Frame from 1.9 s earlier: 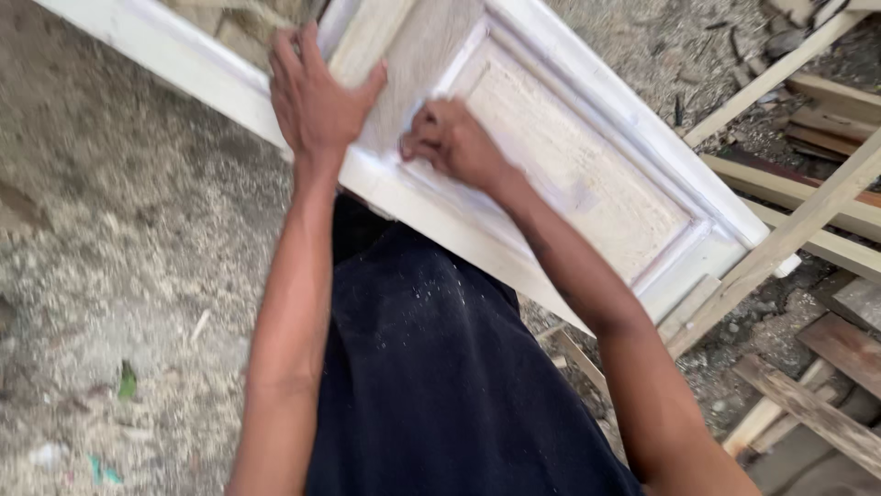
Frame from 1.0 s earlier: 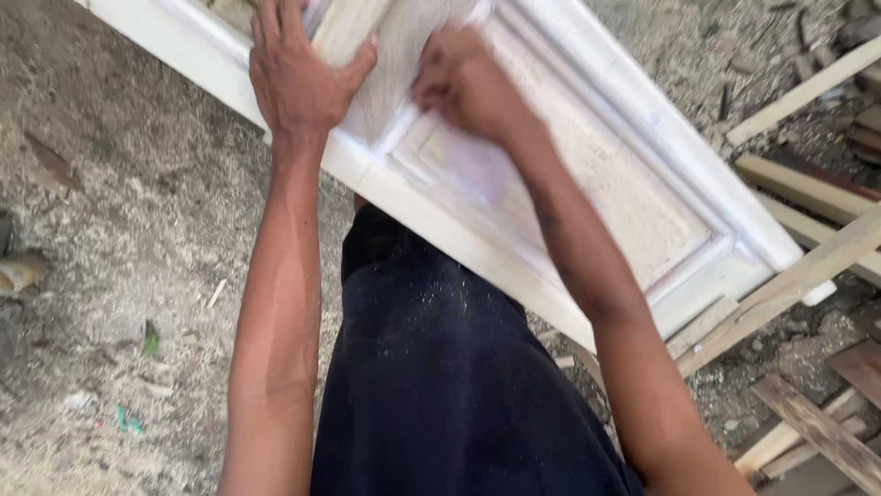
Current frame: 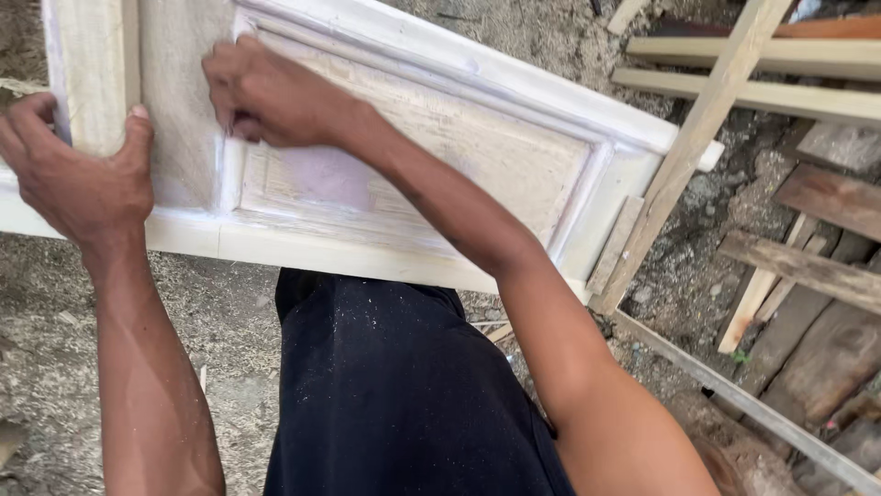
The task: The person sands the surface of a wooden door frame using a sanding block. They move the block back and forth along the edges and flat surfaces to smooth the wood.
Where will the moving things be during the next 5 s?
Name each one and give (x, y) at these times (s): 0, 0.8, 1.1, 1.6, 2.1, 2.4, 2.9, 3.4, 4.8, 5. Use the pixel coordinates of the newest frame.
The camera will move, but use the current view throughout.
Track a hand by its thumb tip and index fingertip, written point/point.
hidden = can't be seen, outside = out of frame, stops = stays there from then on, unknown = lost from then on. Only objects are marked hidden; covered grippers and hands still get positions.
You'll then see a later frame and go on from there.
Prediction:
small folded piece of sandpaper: (233, 128) (229, 134) (228, 136) (212, 206) (217, 144) (213, 201) (196, 171) (209, 214) (217, 185) (206, 216)
left hand: (129, 140)/(65, 121) (132, 130)/(57, 107) (138, 120)/(40, 100) (139, 119)/(42, 105) (144, 118)/(29, 99) (141, 117)/(23, 100) (137, 126)/(5, 102) (141, 130)/(20, 102) (144, 129)/(27, 110) (136, 125)/(14, 104)
right hand: (237, 126)/(245, 125) (223, 167)/(231, 165) (225, 143)/(227, 139) (213, 211)/(210, 199) (219, 147)/(219, 138) (219, 209)/(217, 190) (208, 172)/(194, 175) (223, 206)/(212, 209) (228, 189)/(219, 188) (220, 214)/(207, 212)

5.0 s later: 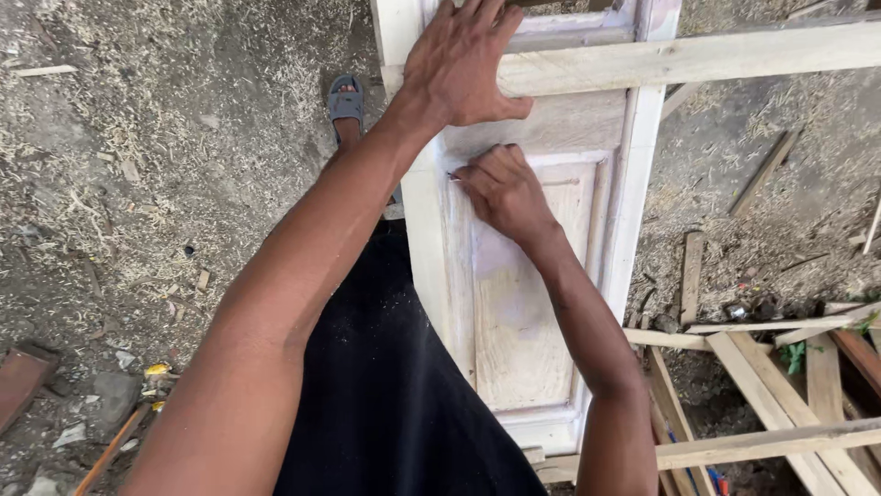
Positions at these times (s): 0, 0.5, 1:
small folded piece of sandpaper: (457, 176) (499, 176) (466, 171)
right hand: (462, 187)/(464, 178) (498, 179)/(501, 170) (472, 180)/(475, 171)

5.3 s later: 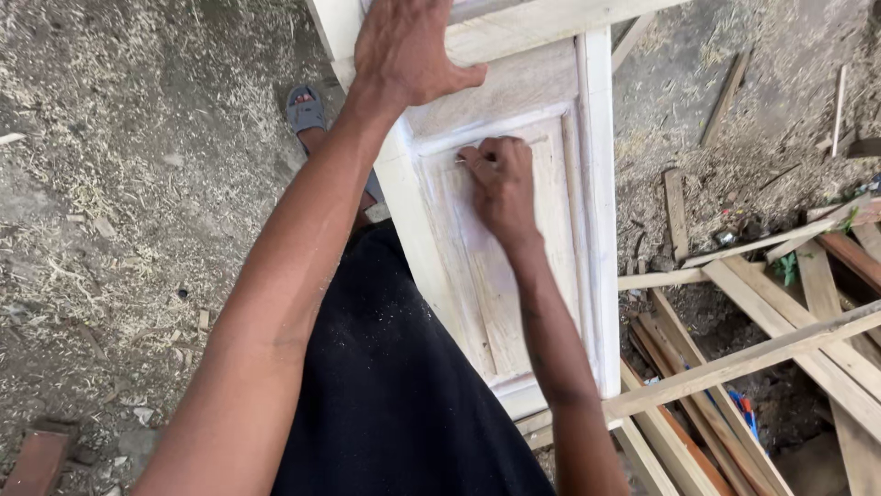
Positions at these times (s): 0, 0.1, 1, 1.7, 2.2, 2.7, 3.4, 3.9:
small folded piece of sandpaper: (464, 158) (468, 158) (469, 165) (464, 165) (478, 165) (488, 155) (539, 138) (492, 156)
right hand: (482, 167)/(469, 152) (479, 163)/(469, 149) (455, 189)/(453, 174) (457, 191)/(451, 179) (471, 188)/(462, 178) (476, 185)/(471, 170) (517, 171)/(512, 156) (475, 187)/(469, 169)

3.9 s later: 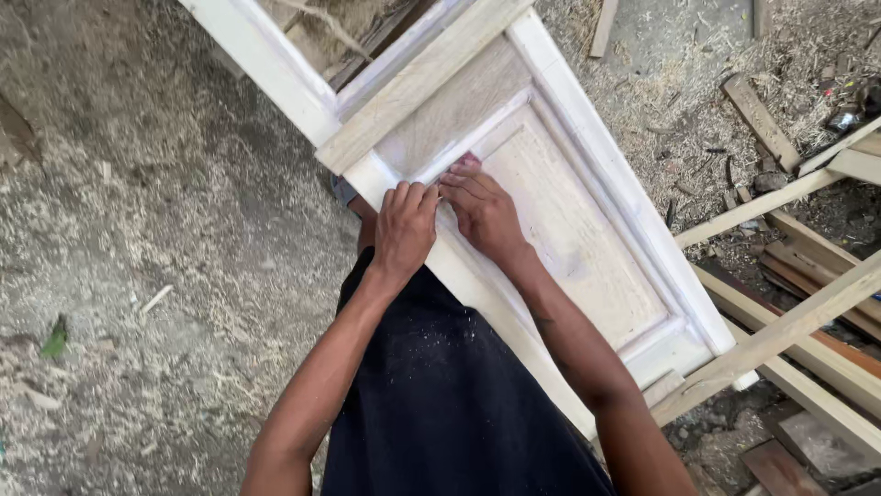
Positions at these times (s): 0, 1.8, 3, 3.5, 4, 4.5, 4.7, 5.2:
small folded piece of sandpaper: (460, 168) (475, 142) (517, 114) (533, 113) (529, 113) (537, 103) (523, 115) (529, 114)
left hand: (435, 203)/(436, 189) (564, 2)/outside outside outside (543, 1)/outside (540, 7)/outside outside (542, 0)/outside
right hand: (456, 200)/(442, 187) (473, 136)/(480, 145) (517, 101)/(515, 120) (534, 101)/(537, 113) (527, 99)/(535, 112) (532, 98)/(538, 106) (531, 101)/(539, 107) (526, 104)/(536, 113)

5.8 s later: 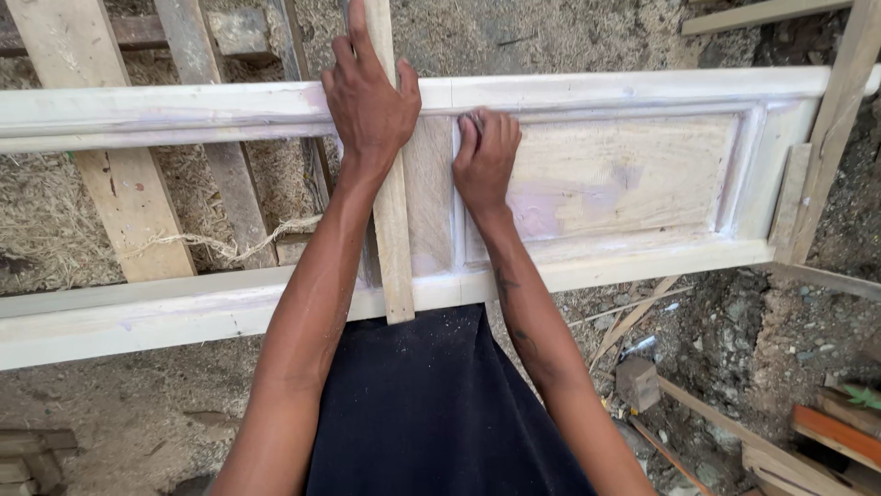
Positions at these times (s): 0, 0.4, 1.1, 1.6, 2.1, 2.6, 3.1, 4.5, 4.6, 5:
small folded piece of sandpaper: (475, 120) (472, 118) (472, 129) (465, 123) (463, 130) (459, 120) (459, 120) (466, 124) (469, 155) (466, 119)
right hand: (466, 124)/(472, 119) (465, 124)/(471, 119) (466, 131)/(469, 127) (461, 121)/(465, 116) (459, 128)/(463, 123) (458, 128)/(459, 120) (455, 116)/(458, 112) (461, 127)/(463, 126) (461, 154)/(463, 152) (460, 118)/(464, 116)

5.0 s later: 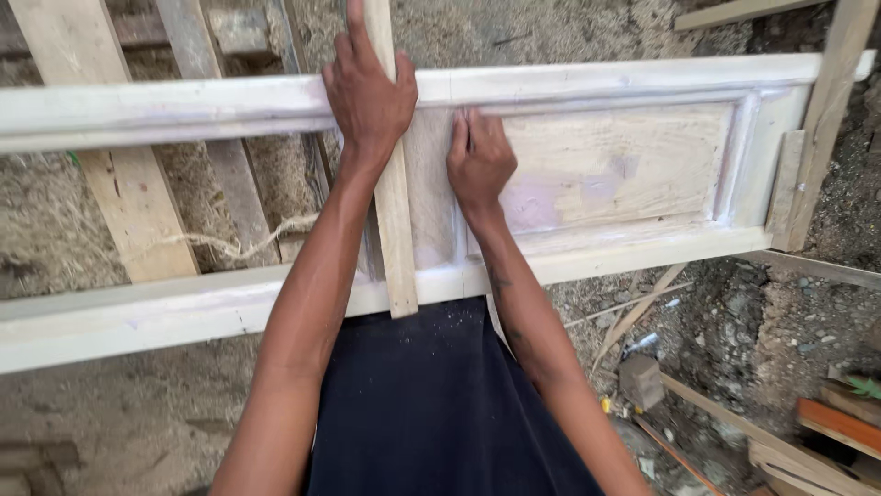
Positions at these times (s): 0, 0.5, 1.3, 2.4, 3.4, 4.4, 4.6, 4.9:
small folded piece of sandpaper: (467, 120) (470, 142) (469, 141) (467, 204) (472, 175) (469, 119) (472, 179) (469, 126)
left hand: (399, 57)/outside (402, 54)/outside (399, 59)/outside (398, 60)/(350, 12) (398, 56)/outside (398, 57)/(351, 1) (397, 58)/(349, 1) (395, 59)/outside
right hand: (461, 119)/(464, 117) (466, 134)/(472, 127) (463, 139)/(469, 136) (462, 195)/(466, 194) (466, 169)/(469, 166) (460, 122)/(468, 122) (461, 174)/(468, 173) (460, 126)/(467, 122)

